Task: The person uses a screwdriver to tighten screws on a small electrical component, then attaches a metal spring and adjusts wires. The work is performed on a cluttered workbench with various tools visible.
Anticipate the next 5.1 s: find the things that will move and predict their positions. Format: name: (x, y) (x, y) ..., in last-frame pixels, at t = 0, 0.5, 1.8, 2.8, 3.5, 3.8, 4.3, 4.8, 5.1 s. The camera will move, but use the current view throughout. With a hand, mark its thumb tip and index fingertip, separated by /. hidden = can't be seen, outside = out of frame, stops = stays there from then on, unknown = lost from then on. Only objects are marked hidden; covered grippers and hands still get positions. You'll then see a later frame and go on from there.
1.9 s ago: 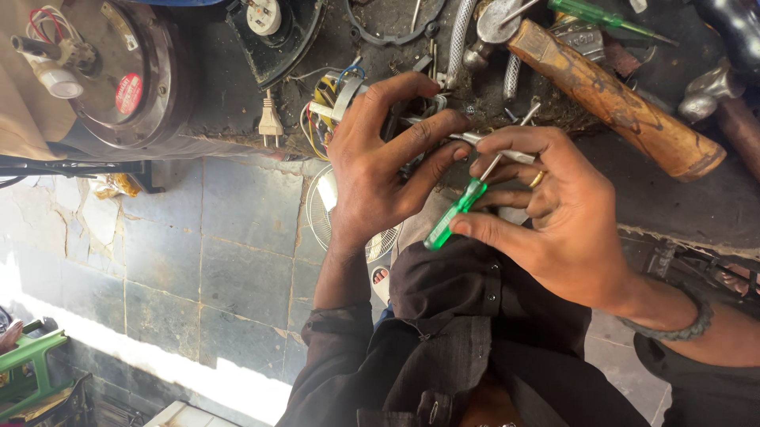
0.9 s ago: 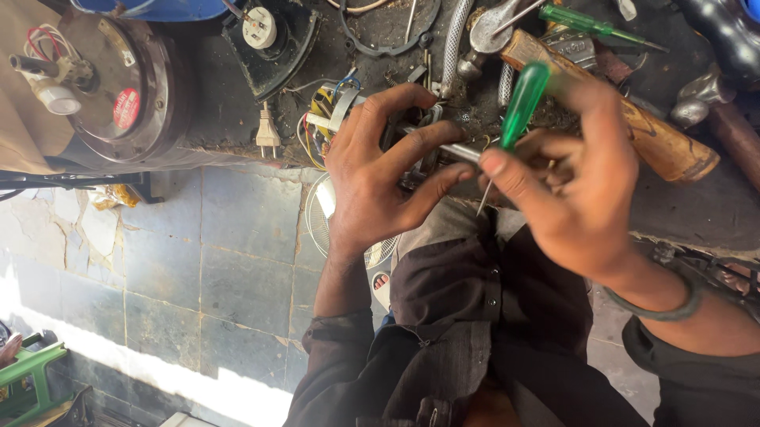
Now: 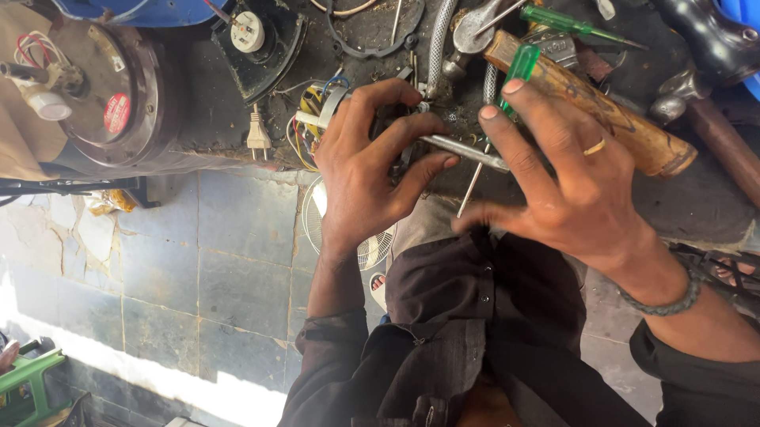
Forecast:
small electric motor with wires: (370, 130) (367, 135) (376, 129) (373, 137) (373, 138) (371, 134) (373, 142) (374, 138) (385, 138)
green-handled screwdriver: (495, 130) (485, 166) (479, 173) (482, 171) (480, 202) (491, 172) (488, 163) (481, 176) (472, 189)
steel tubular box spanner: (467, 151) (463, 150) (452, 147) (437, 144) (453, 147) (448, 151) (445, 147) (442, 143) (440, 140)
left hand: (455, 158)/(434, 124) (461, 164)/(442, 119) (457, 163)/(440, 102) (426, 155)/(412, 88) (430, 162)/(416, 94) (420, 153)/(422, 85) (427, 162)/(425, 93) (419, 164)/(421, 102) (426, 165)/(433, 110)
right hand: (454, 207)/(497, 111) (496, 132)/(488, 95) (446, 196)/(489, 135) (433, 151)/(430, 126) (458, 154)/(439, 126) (452, 147)/(431, 119) (438, 152)/(437, 118) (440, 149)/(430, 121) (436, 161)/(436, 132)

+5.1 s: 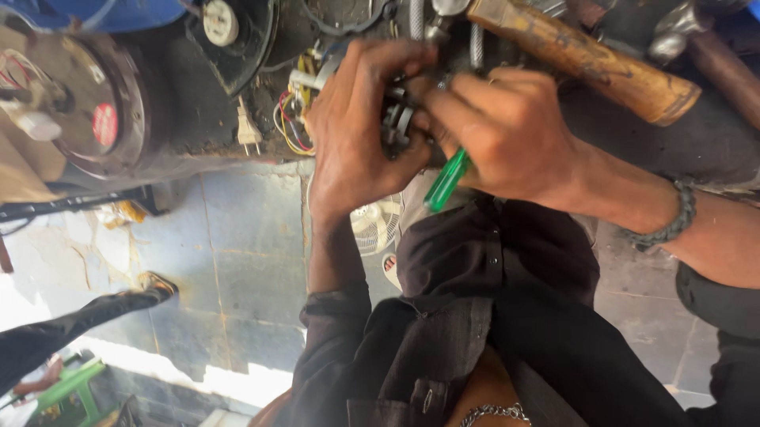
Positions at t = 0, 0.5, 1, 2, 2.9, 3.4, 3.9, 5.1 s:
small electric motor with wires: (366, 101) (366, 102) (357, 104) (364, 107) (360, 94) (364, 96) (357, 76) (360, 86)
green-handled screwdriver: (469, 145) outside hidden hidden hidden hidden hidden (465, 165)
steel tubular box spanner: (427, 95) hidden hidden hidden hidden hidden hidden (438, 136)
left hand: (416, 126)/(413, 59) (363, 91)/(384, 60) (344, 85)/(367, 50) (341, 92)/(368, 60) (342, 78)/(370, 50) (339, 78)/(364, 51) (306, 0)/outside (372, 45)/(365, 31)
right hand: (426, 119)/(422, 87) (579, 41)/outside (412, 139)/(401, 92) (386, 164)/(417, 77) (395, 139)/(412, 55) (552, 52)/outside (593, 41)/outside (447, 150)/(445, 124)

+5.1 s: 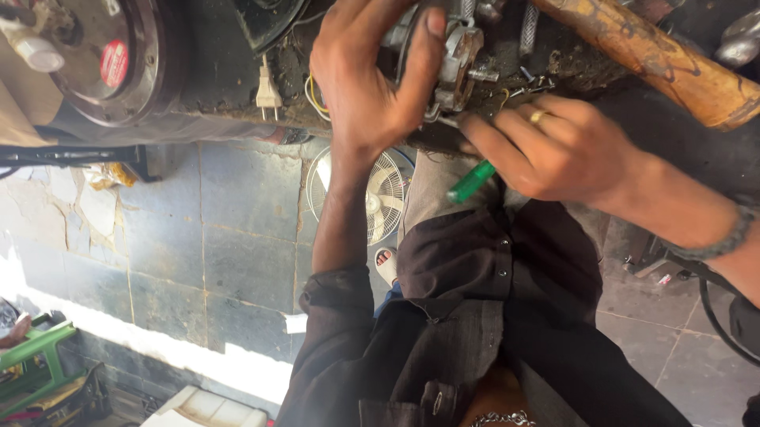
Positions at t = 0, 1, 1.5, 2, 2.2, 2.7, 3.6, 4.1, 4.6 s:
small electric motor with wires: (410, 59) (413, 67) (410, 60) (389, 34) (386, 33) (386, 21) (384, 24) (372, 30) (376, 30)
green-handled screwdriver: (496, 161) (521, 122) (529, 104) (517, 89) (511, 101) (497, 119) (523, 75) (496, 119) (498, 95)
steel tubular box spanner: (473, 128) (476, 134) (479, 130) (473, 108) (467, 113) (469, 97) (480, 81) (461, 101) (457, 84)
left hand: (432, 16)/(425, 2) (413, 36)/(436, 17) (398, 13)/outside outside outside outside outside outside outside
right hand: (480, 143)/(482, 116) (483, 123)/(486, 124) (537, 66)/(560, 4) (490, 152)/(528, 11) (479, 150)/(529, 44) (480, 164)/(468, 170) (492, 138)/(527, 47) (506, 169)/(504, 84) (483, 116)/(496, 72)

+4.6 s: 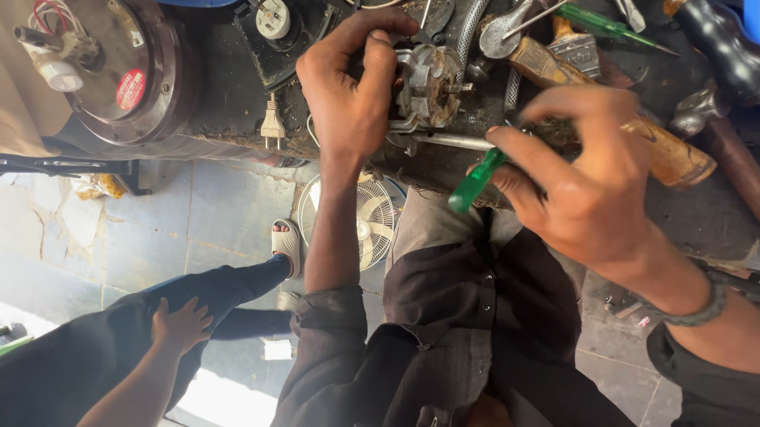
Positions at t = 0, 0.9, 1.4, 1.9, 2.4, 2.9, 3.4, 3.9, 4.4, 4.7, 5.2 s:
small electric motor with wires: (394, 87) (396, 85) (399, 90) (402, 90) (402, 88) (399, 92) (400, 97) (405, 101) (411, 105) stops
green-handled screwdriver: (499, 154) (498, 143) (505, 159) (515, 161) (510, 148) (502, 142) (503, 161) (489, 192) (490, 198) (491, 198) (527, 188)
steel tubular box spanner: (463, 141) (466, 151) (464, 148) (468, 162) (466, 151) (454, 154) (455, 160) (457, 173) (465, 178) (466, 181) (463, 170)
left hand: (378, 31)/(410, 22) (377, 35)/(409, 24) (383, 36)/(412, 22) (384, 39)/(410, 28) (385, 38)/(413, 27) (384, 39)/(416, 33) (388, 44)/(416, 37) (406, 70)/(427, 52) (407, 80)/(431, 60) (411, 84)/(433, 64) (420, 70)/(438, 56)
right hand: (484, 170)/(498, 135) (478, 219)/(485, 122) (488, 141)/(491, 193) (482, 177)/(515, 173) (472, 172)/(517, 127) (480, 170)/(484, 139) (457, 176)/(433, 162) (433, 190)/(435, 175) (432, 199)/(440, 181) (435, 198)/(444, 183) (487, 185)/(467, 164)

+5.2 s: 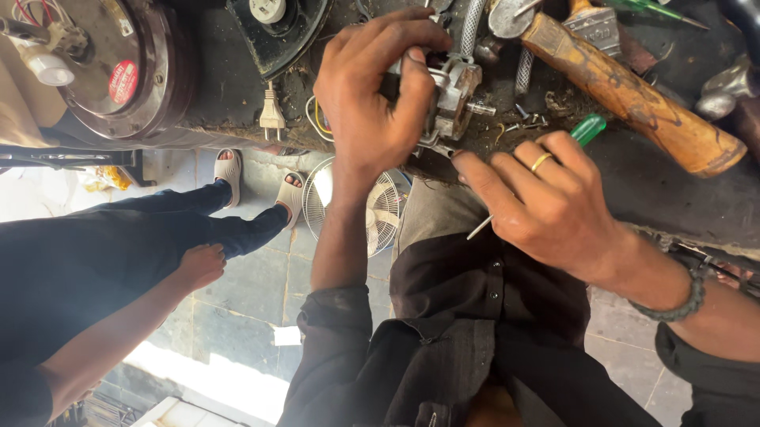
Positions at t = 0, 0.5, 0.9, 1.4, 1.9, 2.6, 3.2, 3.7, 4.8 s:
small electric motor with wires: (413, 90) (418, 90) (417, 94) (417, 83) (415, 104) stops
green-handled screwdriver: (534, 178) (526, 166) (524, 163) (514, 165) (509, 188) (591, 108) (566, 117) (585, 66) (617, 102)
steel tubular box spanner: (465, 160) (474, 164) (475, 162) (469, 160) (474, 176) (542, 77) (525, 92) (495, 77) (522, 102)
left hand: (417, 55)/(437, 39) (465, 59)/(457, 43) (459, 71)/(457, 53) (424, 64)/outside (436, 80)/(457, 47) (443, 98)/(447, 70) (439, 101)/(436, 63) (439, 100)/(429, 48) (425, 115)/(441, 81)
right hand: (492, 175)/(470, 154) (473, 168)/(455, 151) (464, 163)/(467, 162) (458, 162)/(458, 162) (454, 179)/(467, 186) (514, 79)/(531, 63) (499, 95)/(504, 80) (501, 91)/(488, 83) (536, 101)/(520, 85)

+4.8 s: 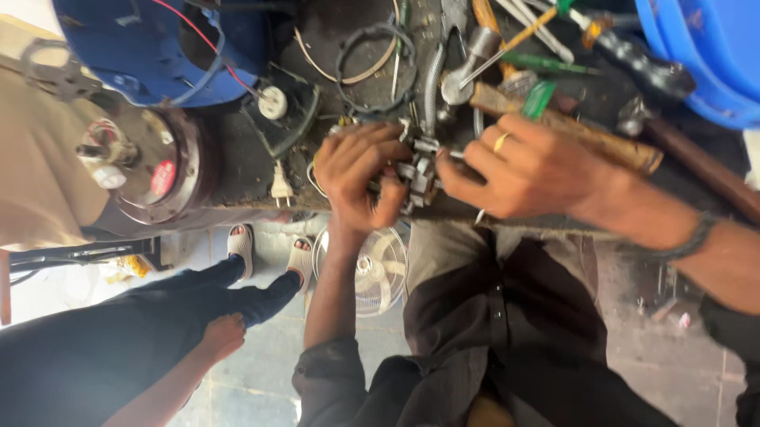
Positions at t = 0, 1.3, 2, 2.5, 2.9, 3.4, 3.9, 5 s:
green-handled screwdriver: (515, 148) hidden hidden hidden (543, 28) (543, 28) hidden hidden
steel tubular box spanner: (454, 155) hidden hidden hidden (533, 30) (533, 30) hidden hidden
left hand: (391, 172)/(399, 147) (371, 137)/(389, 109) (371, 138)/(390, 113) (371, 144)/(389, 117) (372, 150)/(388, 120) (371, 154)/(387, 122) stops
right hand: (472, 154)/(458, 144) (414, 187)/(406, 130) (406, 190)/(415, 125) (411, 188)/(419, 128) (414, 208)/(425, 134) (414, 213)/(420, 134) (413, 212)/(421, 137) (433, 181)/(445, 183)

